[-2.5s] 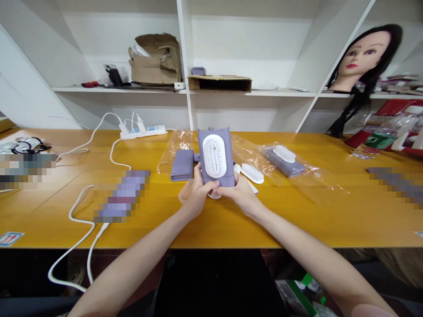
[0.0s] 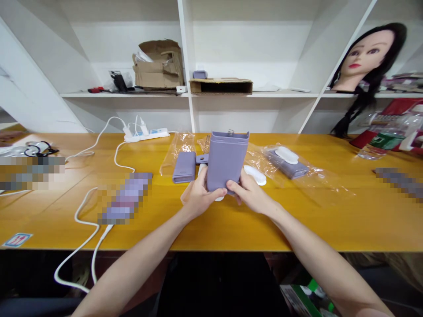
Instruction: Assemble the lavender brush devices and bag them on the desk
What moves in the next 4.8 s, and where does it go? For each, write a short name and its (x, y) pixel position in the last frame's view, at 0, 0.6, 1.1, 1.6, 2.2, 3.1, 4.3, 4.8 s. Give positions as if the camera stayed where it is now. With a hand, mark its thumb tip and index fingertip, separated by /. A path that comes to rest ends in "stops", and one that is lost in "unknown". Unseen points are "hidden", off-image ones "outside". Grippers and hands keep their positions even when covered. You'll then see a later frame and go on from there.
lavender brush device body: (226, 162) (225, 162) (225, 163) (231, 168) (249, 163) (221, 162) (222, 164) (236, 180)
white oval brush head: hidden hidden hidden (224, 154) (246, 152) (222, 161) (224, 170) (239, 200)
right hand: (226, 180)/(226, 177) (225, 180)/(225, 176) (223, 182)/(225, 179) (218, 182)/(224, 168) (247, 170)/(236, 158) (225, 187)/(223, 166) (225, 193)/(223, 165) (258, 183)/(248, 141)

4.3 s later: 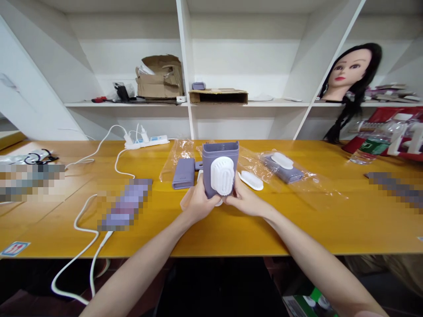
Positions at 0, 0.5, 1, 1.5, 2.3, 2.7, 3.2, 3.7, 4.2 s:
lavender brush device body: (220, 170) (234, 184) (228, 194) (233, 173) (214, 182) (211, 177) (208, 177) (213, 176) (224, 181)
white oval brush head: (222, 175) (237, 203) (235, 195) (233, 186) (205, 172) (208, 163) (209, 164) (209, 165) (223, 175)
left hand: (221, 193)/(215, 174) (218, 192)/(215, 174) (215, 184)/(211, 174) (213, 180)/(200, 158) (202, 172)/(207, 172) (188, 162)/(198, 160) (199, 175)/(204, 164) (206, 178)/(203, 164) (213, 180)/(210, 164)
right hand: (224, 198)/(221, 171) (254, 187)/(244, 148) (235, 228)/(223, 178) (257, 171)/(250, 151) (214, 184)/(210, 168) (217, 179)/(214, 162) (207, 187)/(213, 162) (229, 173)/(230, 155) (243, 165)/(237, 158)

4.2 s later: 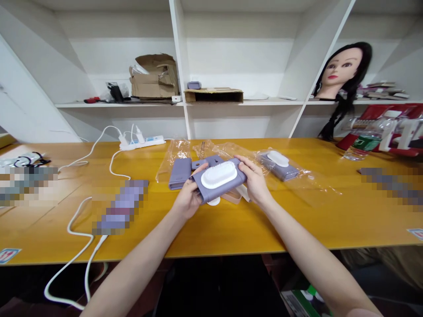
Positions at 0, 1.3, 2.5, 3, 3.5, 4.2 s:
lavender brush device body: (220, 180) (217, 190) (215, 181) (207, 175) (203, 173) (218, 184)
white oval brush head: (219, 174) (217, 185) (239, 161) (255, 162) (265, 196) hidden
left hand: (209, 180)/(206, 164) (206, 181)/(209, 177) (197, 175)/(201, 173) (186, 173)/(191, 165) (183, 171)/(188, 165) (194, 171)/(206, 169)
right hand: (239, 163)/(233, 156) (233, 170)/(220, 167) (242, 170)/(242, 154) (260, 157)/(255, 159) (265, 202)/(267, 193) (234, 204)/(226, 161)

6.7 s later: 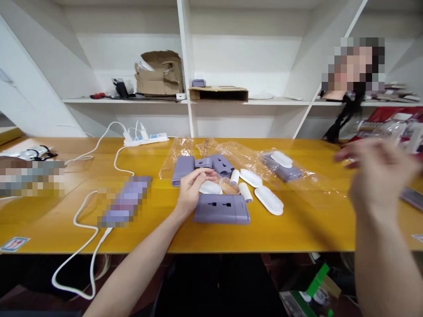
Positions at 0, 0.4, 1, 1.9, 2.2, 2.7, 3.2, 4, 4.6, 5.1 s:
lavender device with white brush: (282, 166) (282, 166) (278, 168) (294, 151) (232, 182) hidden hidden (380, 177) (230, 173) (222, 173)
clear plastic bag: (299, 175) (299, 175) (292, 174) (305, 161) (251, 185) (209, 155) (292, 161) (282, 156) (290, 164) (290, 164)
left hand: (206, 172)/(213, 172) (207, 174)/(214, 173) (210, 176)/(216, 175) (212, 173)/(217, 166) (198, 164)/(207, 162) (169, 150)/(175, 147) (256, 138)/(256, 140) (271, 149)/(270, 146) (206, 155)/(209, 155) (204, 159)/(207, 162)

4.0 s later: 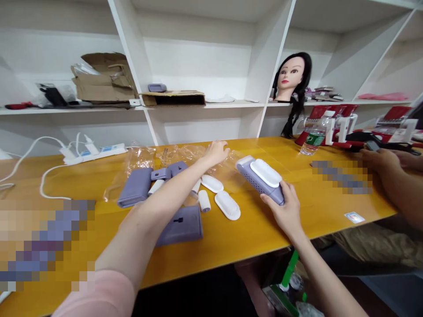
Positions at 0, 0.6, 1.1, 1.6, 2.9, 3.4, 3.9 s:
lavender device with white brush: (262, 179) (153, 186) (144, 187) (149, 187) (161, 178) (146, 186) (142, 180)
clear plastic bag: (237, 156) (243, 163) stops
left hand: (228, 149)/(229, 146) (149, 165)/(157, 164) (147, 169)/(155, 171) (143, 171)/(152, 170) (144, 170)/(152, 166) (144, 163)/(164, 176) (125, 165)/(149, 162)
right hand: (263, 193)/(274, 178) (186, 199)/(184, 165) (182, 201)/(188, 167) (183, 201)/(190, 167) (197, 188)/(203, 160) (182, 199)/(190, 166) (180, 190)/(188, 167)

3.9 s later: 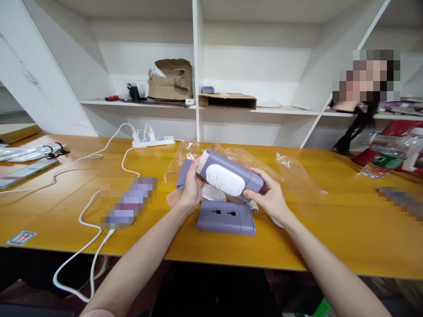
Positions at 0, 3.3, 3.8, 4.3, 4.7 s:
lavender device with white brush: (229, 175) hidden hidden (214, 197) (218, 190)
right hand: (243, 189)/(247, 170) (249, 182)/(252, 187) (249, 186)/(253, 182) (243, 178)/(241, 166) (218, 203)/(229, 162)

